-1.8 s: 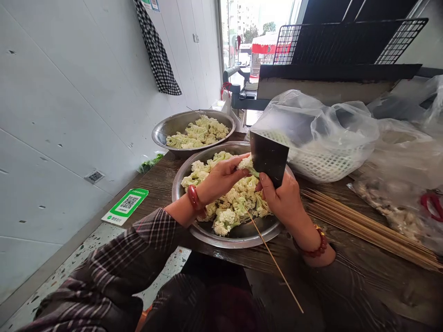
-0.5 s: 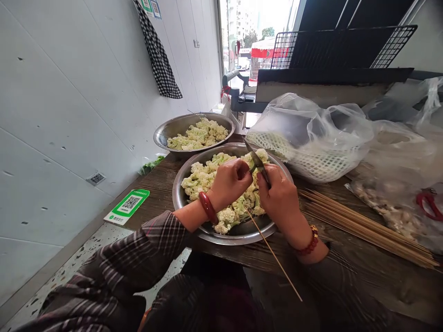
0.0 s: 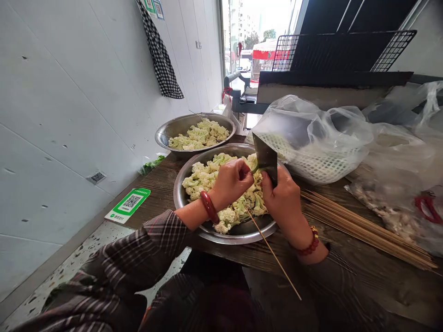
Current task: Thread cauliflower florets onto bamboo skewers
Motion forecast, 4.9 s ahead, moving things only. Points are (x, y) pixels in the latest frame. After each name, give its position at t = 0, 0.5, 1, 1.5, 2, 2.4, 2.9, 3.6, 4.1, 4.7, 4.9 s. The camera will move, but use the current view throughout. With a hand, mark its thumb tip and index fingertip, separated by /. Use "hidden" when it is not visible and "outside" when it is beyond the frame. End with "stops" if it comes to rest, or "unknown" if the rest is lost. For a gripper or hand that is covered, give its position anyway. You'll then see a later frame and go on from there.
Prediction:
cleaver with pale handle: (267, 161) (270, 159) (299, 156) (288, 159) (266, 161) (301, 146) (375, 149) (305, 145) (314, 151) stops
bamboo skewer: (273, 254) (273, 254) (273, 254) (273, 254) (273, 254) (273, 254) (273, 254) (273, 254) (275, 254) (282, 203) (273, 198)
long-stemmed cauliflower floret: (252, 164) (252, 165) (242, 152) (232, 158) (242, 162) (240, 159) (231, 153) (235, 159) (231, 154) (231, 154) (235, 159)
slender cauliflower floret: hidden hidden hidden hidden hidden hidden hidden hidden (237, 206) (276, 191) (265, 185)
left hand: (247, 175)/(246, 179) (246, 176)/(245, 179) (231, 161)/(232, 163) (226, 158)/(226, 163) (238, 173)/(252, 156) (236, 165)/(243, 157) (232, 156)/(238, 156) (236, 158)/(237, 163) (235, 153)/(234, 158) (232, 155)/(234, 159) (235, 161)/(234, 163)
right hand: (264, 174)/(261, 171) (264, 173)/(263, 177) (285, 160)/(283, 170) (279, 164)/(275, 170) (259, 165)/(258, 176) (284, 151)/(284, 157) (353, 154)/(359, 136) (314, 151)/(313, 147) (245, 211)/(253, 218) (278, 202)/(274, 204) (269, 198)/(265, 199)

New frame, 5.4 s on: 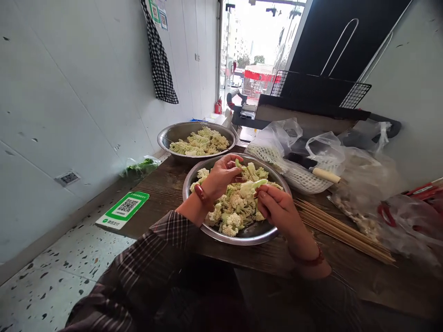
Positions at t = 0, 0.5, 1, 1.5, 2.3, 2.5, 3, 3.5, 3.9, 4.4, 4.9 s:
bamboo skewer: (272, 203) (268, 198) (269, 191) (271, 192) stops
long-stemmed cauliflower floret: (240, 166) (250, 162) (248, 156) (250, 158) (249, 158) (250, 158) (249, 159) (250, 158) (250, 158) (252, 162) (252, 162)
left hand: (246, 170)/(242, 163) (245, 161)/(240, 163) (242, 159)/(237, 161) (245, 161)/(240, 163) (245, 160)/(240, 162) (247, 160)/(241, 162) (248, 164)/(243, 164) (248, 163)/(243, 164) (247, 164)/(243, 164) (249, 168)/(247, 168) (248, 169)/(246, 169)
right hand: (257, 193)/(250, 200) (259, 192)/(250, 194) (262, 191)/(255, 194) (263, 191)/(256, 197) (263, 191)/(258, 200) (263, 191)/(259, 200) (263, 192)/(259, 201) (263, 192)/(256, 198) (263, 192)/(257, 200) (264, 192)/(259, 199) (266, 193)/(261, 202)

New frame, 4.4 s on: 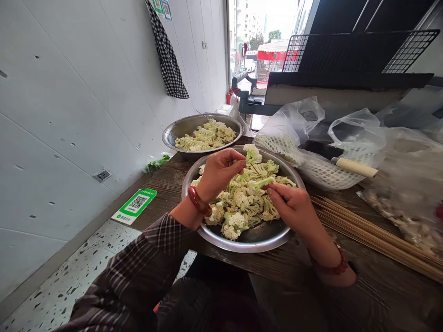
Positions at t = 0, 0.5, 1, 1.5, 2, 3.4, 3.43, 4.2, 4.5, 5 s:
bamboo skewer: (273, 195) (274, 194) (276, 195) (277, 195) (284, 197) (302, 198) (302, 199) (303, 206) (303, 209) (283, 200)
long-stemmed cauliflower floret: (252, 155) (252, 155) (253, 157) (255, 159) (273, 169) (302, 159) (302, 160) (299, 161) (296, 163) (274, 170)
slender cauliflower floret: (259, 184) (260, 184) (263, 185) (264, 185) (264, 180) (288, 167) (288, 167) (284, 167) (282, 169) (264, 182)
left hand: (248, 163)/(246, 163) (247, 164)/(245, 164) (250, 168)/(248, 169) (250, 170)/(248, 171) (264, 169)/(264, 169) (251, 171)/(253, 172) (252, 174)/(254, 174) (257, 180)/(259, 184) (260, 164)/(253, 163) (254, 162)/(248, 159)
right hand: (267, 191)/(262, 199) (270, 192)/(265, 201) (272, 192)/(269, 204) (273, 190)/(271, 203) (275, 187)/(269, 196) (296, 172)/(290, 178) (295, 173)/(290, 179) (292, 175)/(285, 181) (291, 176)/(283, 181) (273, 188)/(268, 194)

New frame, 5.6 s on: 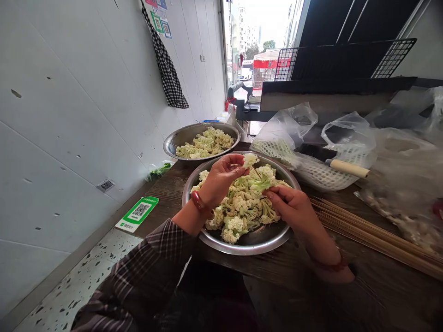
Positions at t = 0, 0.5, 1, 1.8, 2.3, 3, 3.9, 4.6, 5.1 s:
bamboo skewer: (277, 202) (298, 205) (300, 206) (297, 208) (294, 209) (291, 210) (280, 205) stops
long-stemmed cauliflower floret: (267, 175) (294, 163) (297, 162) (288, 167) (285, 167) (278, 169) (268, 176) stops
slender cauliflower floret: (258, 186) (281, 170) (283, 169) (274, 173) (273, 175) (267, 178) (259, 187) stops
green-stemmed cauliflower floret: hidden hidden hidden (251, 161) (244, 172) (246, 164) (245, 166) (247, 166) (248, 162)
left hand: (247, 169)/(244, 160) (243, 166)/(242, 162) (241, 176)/(245, 175) (251, 152)/(244, 157) (248, 157)/(245, 166) (252, 164)/(252, 165) (247, 164)/(247, 156) (247, 158)/(248, 156) (248, 163)/(245, 150)
right hand: (267, 193)/(265, 202) (288, 179)/(284, 181) (292, 177)/(286, 181) (284, 181)/(277, 186) (282, 183)/(276, 186) (277, 185)/(271, 190) (268, 193)/(263, 200) (268, 193)/(267, 205) (268, 193)/(267, 204)

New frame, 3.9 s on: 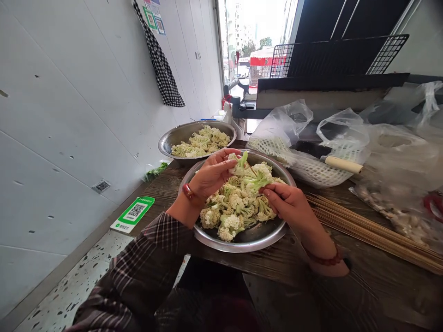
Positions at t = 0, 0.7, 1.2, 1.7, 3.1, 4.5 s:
left hand: (241, 162)/(241, 154) (241, 156)/(242, 154) (242, 161)/(239, 148) (243, 162)/(239, 148) (247, 165)/(240, 153) (251, 166)/(256, 163)

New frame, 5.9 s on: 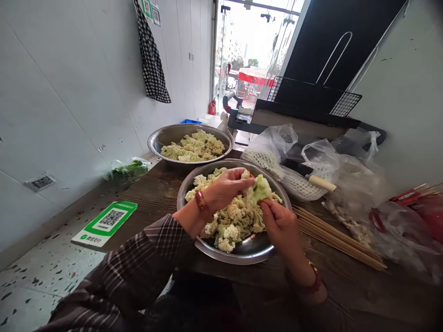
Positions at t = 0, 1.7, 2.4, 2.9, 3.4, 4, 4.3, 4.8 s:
bamboo skewer: (270, 217) (288, 225) (283, 225) (285, 225) (281, 219) (284, 220) (294, 216) (292, 215)
long-stemmed cauliflower floret: (262, 189) (287, 192) (285, 193) (286, 191) (278, 191) (284, 190) (296, 190) (292, 190)
green-stemmed cauliflower floret: (251, 184) (276, 183) (274, 183) (274, 182) (267, 183) (273, 182) (292, 176) (284, 176)
branched cauliflower floret: hidden hidden hidden hidden (249, 174) (250, 165) (263, 182) (268, 191)
left hand: (261, 181)/(253, 184) (249, 182)/(249, 185) (254, 189)/(257, 186) (247, 184)/(254, 182) (248, 169)/(243, 167) (245, 166)/(238, 164) (259, 180)/(252, 175) (267, 190)/(259, 184)
right hand: (262, 204)/(256, 209) (286, 203)/(279, 210) (283, 203)/(278, 210) (283, 202)/(277, 210) (276, 204)/(270, 210) (283, 202)/(277, 210) (296, 200)/(287, 205) (291, 200)/(284, 204)

